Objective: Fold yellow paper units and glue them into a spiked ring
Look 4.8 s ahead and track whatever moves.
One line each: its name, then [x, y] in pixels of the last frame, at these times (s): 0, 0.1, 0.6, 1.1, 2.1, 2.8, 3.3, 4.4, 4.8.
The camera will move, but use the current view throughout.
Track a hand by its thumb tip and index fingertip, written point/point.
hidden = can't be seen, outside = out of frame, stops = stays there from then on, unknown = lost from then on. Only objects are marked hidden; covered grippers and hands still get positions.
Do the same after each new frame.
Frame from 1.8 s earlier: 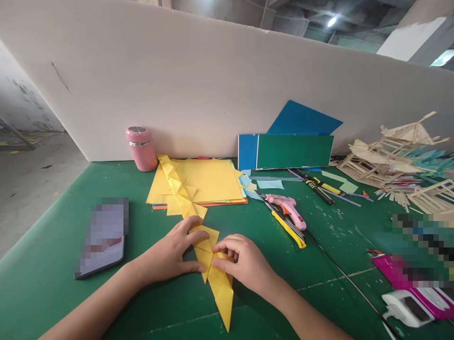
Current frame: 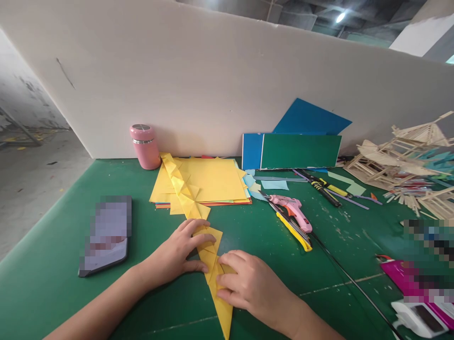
pink hot glue gun: [292, 208] [292, 208] [292, 208] [291, 206] [238, 236] [238, 239] [238, 236] [293, 194] [290, 204]
left hand: [209, 266]/[215, 245] [209, 265]/[211, 253] [207, 252]/[210, 258] [204, 251]/[208, 253] [204, 255]/[203, 254] [203, 254]/[203, 253] [203, 253]/[205, 253] [206, 252]/[201, 246] [204, 252]/[203, 254]
right hand: [218, 290]/[221, 291] [218, 289]/[221, 290] [252, 227]/[248, 236] [293, 215]/[293, 216] [244, 243]/[248, 240] [251, 242]/[247, 241] [251, 238]/[247, 236] [295, 203]/[300, 204] [296, 208]/[294, 213]

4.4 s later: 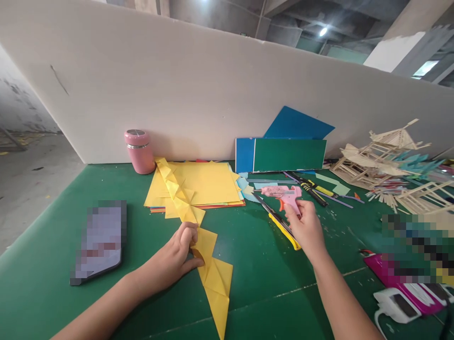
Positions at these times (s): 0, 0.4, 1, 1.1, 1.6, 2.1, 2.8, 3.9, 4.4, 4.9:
yellow spiked paper chain: [183, 208] [183, 207] [184, 208] [185, 208] [184, 208] [184, 210] [183, 209] [181, 216] [147, 248] [149, 263]
folded yellow paper unit: [218, 289] [218, 289] [218, 289] [218, 289] [218, 289] [218, 289] [216, 293] [236, 271] [234, 247] [234, 276]
pink hot glue gun: [284, 195] [282, 205] [284, 209] stops
left hand: [202, 255]/[196, 249] [200, 254]/[199, 257] [201, 264]/[205, 257] [202, 263]/[205, 257] [198, 267]/[204, 256] [198, 268]/[204, 256] [194, 234]/[198, 236] [163, 227]/[178, 207] [144, 207]/[151, 199] [142, 205]/[139, 208]
right hand: [286, 204]/[291, 205] [287, 209]/[286, 214] [225, 260]/[210, 264] [221, 265]/[208, 269] [221, 260]/[209, 266] [215, 266]/[209, 272] [207, 278]/[216, 264] [228, 249]/[220, 252] [238, 246]/[237, 230] [225, 282]/[212, 241]

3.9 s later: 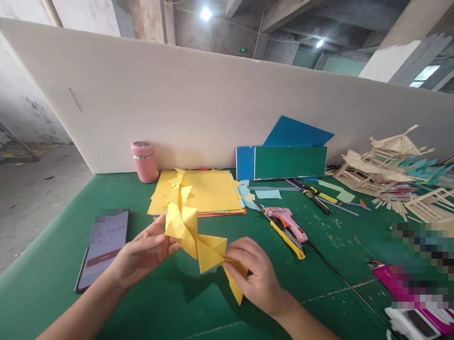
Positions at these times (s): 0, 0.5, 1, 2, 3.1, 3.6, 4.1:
yellow spiked paper chain: [182, 224] [149, 256] [151, 271] [165, 272] [197, 271] [198, 276] [202, 278]
folded yellow paper unit: [236, 280] [234, 255] [235, 286] [244, 236] [245, 234] [251, 226] [251, 228]
left hand: [165, 235]/[180, 215] [148, 215]/[154, 208] [146, 213]/[143, 216] [169, 224]/[167, 227] [162, 232]/[165, 213] [167, 233]/[158, 230] [181, 244]/[174, 234]
right hand: [228, 258]/[220, 261] [238, 255]/[236, 238] [226, 292]/[213, 249] [239, 244]/[231, 249] [251, 231]/[243, 241] [254, 226]/[247, 234] [254, 226]/[243, 237]

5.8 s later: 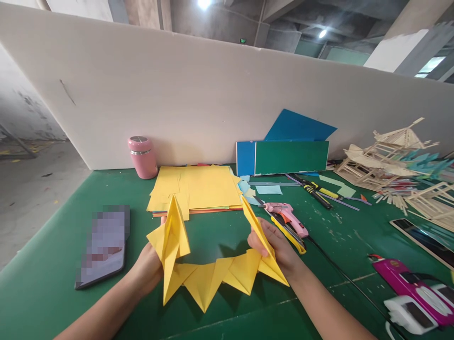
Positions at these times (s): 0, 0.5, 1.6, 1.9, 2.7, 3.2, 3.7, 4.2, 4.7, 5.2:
yellow spiked paper chain: [207, 279] [206, 287] [210, 287] [209, 285] [212, 271] [213, 271] [215, 272] [217, 273] [220, 272] [221, 274]
folded yellow paper unit: [255, 227] [243, 254] [239, 289] [238, 279] [248, 283] [241, 278] stops
left hand: [188, 235]/[177, 242] [171, 218]/[179, 232] [203, 262]/[206, 258] [195, 241]/[189, 238] [201, 255]/[200, 263] [201, 249]/[204, 261] [204, 260]/[207, 266] [205, 267]/[208, 268] [218, 282]/[212, 280] [210, 267]/[224, 266]
right hand: [260, 222]/[255, 234] [248, 239]/[239, 240] [233, 263]/[225, 269] [238, 257]/[226, 255] [241, 264]/[238, 267] [233, 257]/[237, 259] [235, 253]/[233, 252] [235, 252]/[231, 253] [237, 251]/[232, 257] [236, 250]/[230, 258]

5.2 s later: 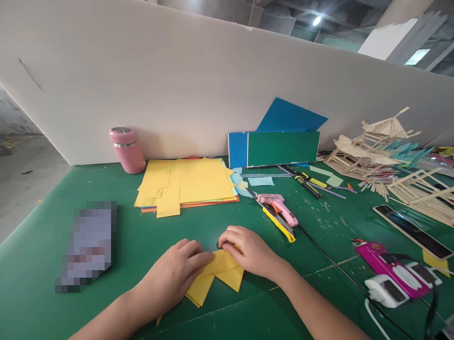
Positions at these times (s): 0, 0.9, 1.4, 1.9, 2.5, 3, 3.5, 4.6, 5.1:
pink hot glue gun: [277, 203] [277, 203] [277, 202] [278, 199] [239, 236] [238, 236] [241, 234] [243, 237] [263, 200]
left hand: [200, 262]/[214, 259] [209, 271]/[215, 273] [198, 264]/[209, 270] [204, 268]/[211, 265] [202, 273]/[211, 262] [202, 273]/[210, 259] [202, 273]/[210, 259] [202, 273]/[210, 261] [210, 271]/[210, 275]
right hand: [226, 243]/[221, 251] [236, 227]/[232, 229] [274, 207]/[281, 210] [279, 205]/[284, 205] [250, 236]/[244, 233] [253, 234]/[244, 232] [254, 231]/[250, 234] [244, 232]/[246, 231] [258, 211]/[273, 199]

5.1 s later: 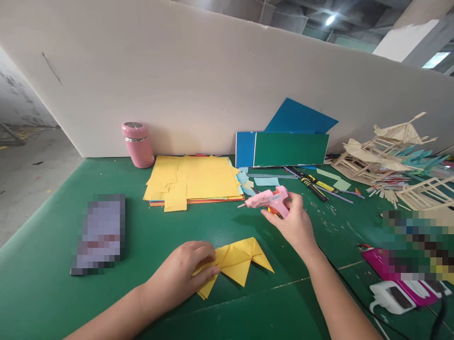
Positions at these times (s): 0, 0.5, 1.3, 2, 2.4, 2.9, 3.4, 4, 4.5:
pink hot glue gun: [270, 199] [280, 201] [281, 204] [280, 198] stops
right hand: [264, 210]/[279, 199] [277, 205]/[295, 202] [295, 216]/[298, 216] [243, 233]/[244, 235] [229, 256]/[227, 245] [228, 250]/[227, 249] [226, 263]/[225, 248] [229, 266]/[226, 270] [230, 266]/[233, 272]

